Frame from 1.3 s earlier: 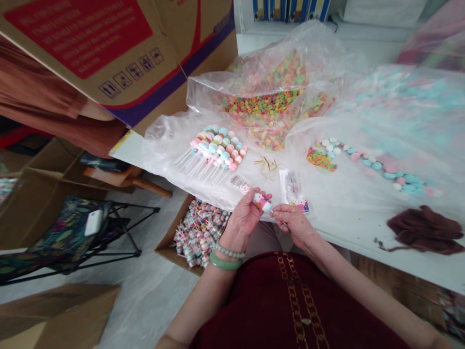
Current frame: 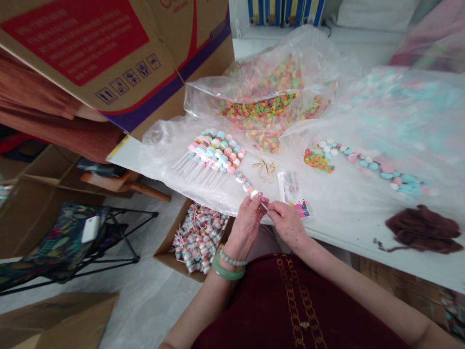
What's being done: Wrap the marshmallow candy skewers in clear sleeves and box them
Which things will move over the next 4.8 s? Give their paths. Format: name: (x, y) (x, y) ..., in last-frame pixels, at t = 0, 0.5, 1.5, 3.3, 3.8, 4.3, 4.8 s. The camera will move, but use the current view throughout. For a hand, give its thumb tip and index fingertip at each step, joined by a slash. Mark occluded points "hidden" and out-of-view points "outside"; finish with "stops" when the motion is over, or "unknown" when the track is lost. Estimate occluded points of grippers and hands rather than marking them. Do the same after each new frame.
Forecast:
pastel marshmallow skewer: (254, 194) (251, 198) (248, 199) (231, 192) (232, 191) (238, 186) (243, 187)
clear printed sleeve: (249, 189) (247, 195) (244, 196) (232, 187) (233, 186) (238, 182) (243, 183)
left hand: (262, 195)/(263, 198) (248, 191)/(254, 191) (261, 198)/(263, 202) (232, 201)/(234, 207) (232, 201)/(234, 206) (239, 197)/(241, 202) (244, 199)/(243, 208)
right hand: (271, 211)/(269, 218) (270, 215)/(267, 219) (264, 213)/(259, 210) (268, 173)/(267, 174) unknown

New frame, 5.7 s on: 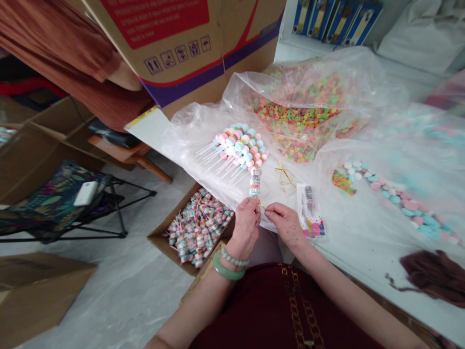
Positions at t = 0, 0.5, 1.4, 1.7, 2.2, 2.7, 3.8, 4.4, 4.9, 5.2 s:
pastel marshmallow skewer: (255, 187) (276, 198) (286, 246) (273, 242) (255, 236) (224, 232) hidden hidden hidden hidden
clear printed sleeve: (255, 183) (278, 194) (292, 249) (288, 203) (254, 238) (222, 232) hidden hidden hidden hidden
gold twist tie: (262, 207) (261, 204) (268, 241) (266, 231) (263, 217) (236, 230) hidden hidden hidden hidden
clear printed sleeve: (310, 209) (310, 209) (310, 209) (310, 209) (310, 209) (310, 209) (307, 211) (229, 205) (219, 198) (235, 200)
pastel marshmallow skewer: hidden hidden hidden hidden hidden hidden hidden (252, 159) (258, 153) (259, 189)
left hand: (259, 197)/(256, 208) (274, 210)/(269, 217) (274, 240)/(269, 244) (272, 219)/(274, 222) (256, 213)/(270, 228) (223, 236)/(228, 229) (295, 218)/(294, 210) (238, 196)/(237, 200) (226, 196)/(225, 200) (237, 193)/(238, 193)
right hand: (267, 214)/(265, 218) (272, 211)/(264, 210) (273, 245)/(272, 242) (279, 219)/(278, 228) (266, 220)/(268, 220) (257, 225)/(260, 232) (307, 207)/(313, 196) (244, 182)/(245, 181) (251, 174)/(253, 176) (277, 216)/(276, 220)

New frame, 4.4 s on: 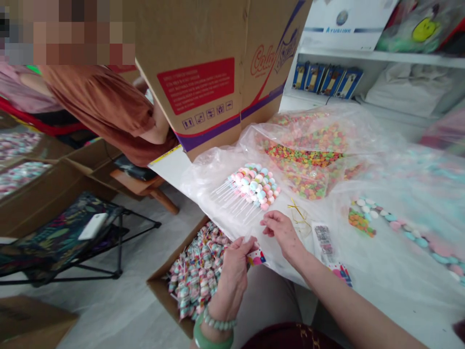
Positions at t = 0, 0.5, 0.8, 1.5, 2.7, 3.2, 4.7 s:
clear printed sleeve: (252, 252) (241, 243) (258, 246) (276, 237) (278, 243) (285, 240) (286, 237)
pastel marshmallow skewer: (270, 198) (276, 193) (279, 230) (301, 256) (292, 257) (293, 256) (292, 252)
left hand: (257, 238)/(256, 242) (244, 237)/(244, 242) (256, 234)/(257, 234) (262, 226)/(265, 227) (273, 230)/(272, 231) (281, 234)/(283, 235) (284, 235)/(286, 235)
right hand: (263, 222)/(263, 221) (270, 214)/(271, 216) (301, 264)/(299, 268) (331, 294)/(326, 298) (324, 288)/(321, 294) (316, 287)/(314, 294) (310, 287)/(309, 285)

